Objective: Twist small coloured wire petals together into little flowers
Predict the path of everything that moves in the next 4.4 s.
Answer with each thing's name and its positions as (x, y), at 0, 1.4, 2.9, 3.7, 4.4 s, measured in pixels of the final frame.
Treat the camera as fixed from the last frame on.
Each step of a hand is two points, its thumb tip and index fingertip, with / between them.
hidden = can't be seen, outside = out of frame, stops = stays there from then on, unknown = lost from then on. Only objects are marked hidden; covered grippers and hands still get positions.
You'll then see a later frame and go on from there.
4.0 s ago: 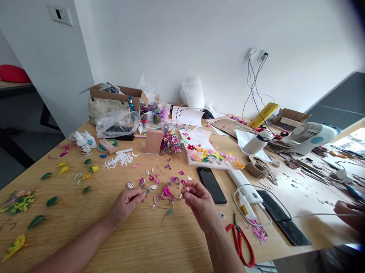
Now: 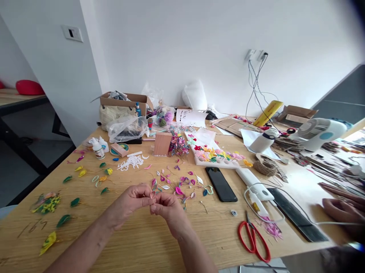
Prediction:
pale pink wire petal loop: (152, 195) (153, 195) (162, 197) (161, 202) (159, 196)
white pearl on wire: (201, 202) (203, 203) (160, 207) (158, 203) (156, 200)
left hand: (156, 200)/(150, 207) (158, 198)/(156, 205) (164, 201)/(166, 207) (164, 205)/(167, 210) (159, 198)/(164, 199)
right hand: (150, 207)/(152, 207) (211, 207)/(207, 207) (164, 199)/(163, 200) (162, 202)/(162, 205) (157, 203)/(157, 201)

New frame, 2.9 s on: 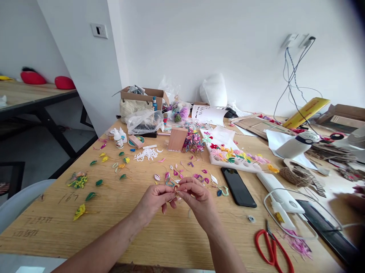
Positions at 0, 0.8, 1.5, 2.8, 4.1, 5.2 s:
pale pink wire petal loop: (176, 190) (175, 194) (173, 188) (173, 191) hidden (161, 187)
white pearl on wire: (178, 197) (175, 193) (173, 190) hidden hidden (163, 188)
left hand: (178, 193)/(179, 199) (178, 197)/(180, 203) (173, 190)/(178, 192) (176, 194)/(180, 197) (172, 197)/(175, 203) (162, 191)/(160, 197)
right hand: (179, 191)/(177, 192) (176, 194)/(176, 196) (171, 194)/(171, 193) (177, 190)/(169, 194) (173, 193)/(168, 198) (215, 219)/(210, 223)

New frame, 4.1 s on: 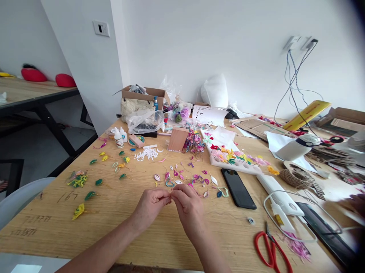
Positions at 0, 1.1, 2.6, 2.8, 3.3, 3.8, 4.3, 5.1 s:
pale pink wire petal loop: hidden (162, 188) (182, 213) (183, 212) (177, 203) (179, 196) (180, 198) (178, 201)
white pearl on wire: hidden (161, 190) (177, 214) (179, 212) (173, 204) (176, 196) (178, 198) (177, 201)
left hand: (173, 198)/(175, 204) (162, 191)/(160, 198) (180, 217)/(181, 223) (181, 216)/(181, 223) (177, 206)/(175, 214) (179, 198)/(181, 203) (180, 201)/(182, 208) (175, 203)/(175, 212)
right hand: (173, 194)/(168, 199) (215, 221)/(210, 224) (190, 213)/(189, 220) (184, 215)/(184, 223) (184, 213)/(185, 221) (185, 204)/(183, 208) (182, 203)/(180, 207) (180, 206)/(178, 212)

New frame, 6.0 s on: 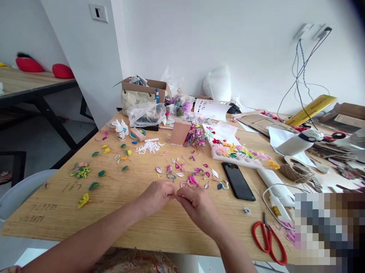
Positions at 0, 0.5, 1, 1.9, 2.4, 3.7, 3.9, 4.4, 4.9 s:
pale pink wire petal loop: (179, 187) (175, 182) (179, 184) (180, 193) (181, 189) (183, 194) (184, 197) (187, 204) (186, 205)
white pearl on wire: (178, 191) (177, 189) (176, 186) (178, 189) (179, 190) (180, 197) (182, 200) (184, 206) (184, 207)
left hand: (177, 195)/(178, 203) (172, 186)/(174, 192) (174, 188)/(176, 195) (180, 196)/(178, 207) (177, 189)/(178, 195) (177, 198)/(181, 202) (180, 200)/(184, 207) (185, 207)/(186, 212) (184, 206)/(185, 214)
right hand: (180, 196)/(179, 204) (176, 200)/(175, 210) (179, 192)/(180, 200) (182, 202)/(181, 213) (182, 197)/(184, 206) (252, 216)/(241, 211) (233, 203)/(224, 201) (204, 189)/(198, 190) (217, 190)/(212, 191)

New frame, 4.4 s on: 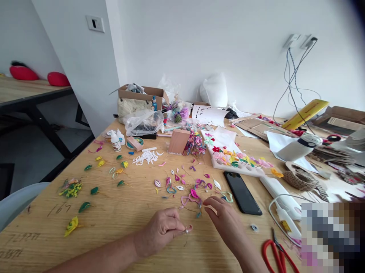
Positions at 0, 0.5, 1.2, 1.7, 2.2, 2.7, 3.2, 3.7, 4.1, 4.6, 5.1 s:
pale pink wire petal loop: (190, 227) (189, 228) (186, 226) (187, 226) (187, 224) (188, 226) (187, 227) (188, 225) (181, 206) (187, 221) (192, 238)
white pearl on wire: (186, 231) (186, 231) (184, 229) (185, 228) (184, 228) (185, 229) (185, 230) (185, 228) (179, 209) (185, 224) (189, 242)
left hand: (188, 232)/(189, 237) (187, 230)/(187, 240) (182, 228)/(183, 237) (183, 227)/(184, 237) (184, 229)/(185, 237) (185, 230)/(185, 238) (184, 230)/(187, 238) (185, 227)/(185, 238) (180, 212)/(178, 218) (185, 225)/(187, 229) (188, 243)/(194, 246)
right hand: (207, 206)/(201, 206) (221, 207)/(215, 208) (241, 204)/(232, 202) (220, 206)/(212, 201) (213, 206)/(208, 202) (220, 202)/(214, 200) (195, 195)/(195, 194) (202, 189)/(203, 192) (201, 188)/(199, 188) (202, 189)/(199, 191) (209, 185)/(207, 186)

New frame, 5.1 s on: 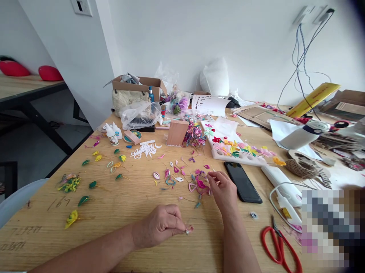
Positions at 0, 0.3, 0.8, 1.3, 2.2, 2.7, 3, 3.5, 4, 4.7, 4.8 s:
pale pink wire petal loop: (190, 227) (191, 234) (191, 236) (192, 241) (192, 237) (191, 235) (191, 233) (190, 229) (176, 200) (174, 206) (176, 210)
white pearl on wire: (187, 231) (188, 237) (188, 240) (189, 243) (188, 240) (188, 237) (187, 236) (188, 233) (172, 203) (172, 209) (174, 214)
magenta wire petal: (167, 174) (167, 174) (167, 174) (169, 170) (165, 176) (166, 173) (165, 177) (169, 172) (176, 172) (197, 213) (195, 223)
left hand: (186, 232)/(192, 235) (187, 237)/(192, 240) (188, 241)/(193, 241) (187, 246)/(193, 247) (190, 243)/(190, 249) (189, 238)/(185, 244) (188, 236)/(189, 243) (189, 232)/(190, 238) (170, 206)/(176, 211) (169, 212)/(175, 217) (172, 216)/(178, 221)
right hand: (209, 176)/(206, 177) (198, 181)/(194, 182) (187, 178)/(182, 182) (168, 171)/(169, 173) (163, 176)/(166, 177) (163, 177)/(166, 174) (163, 181)/(166, 180) (166, 175)/(168, 177) (175, 178)/(175, 172) (193, 217)/(193, 220) (193, 223)/(193, 228)

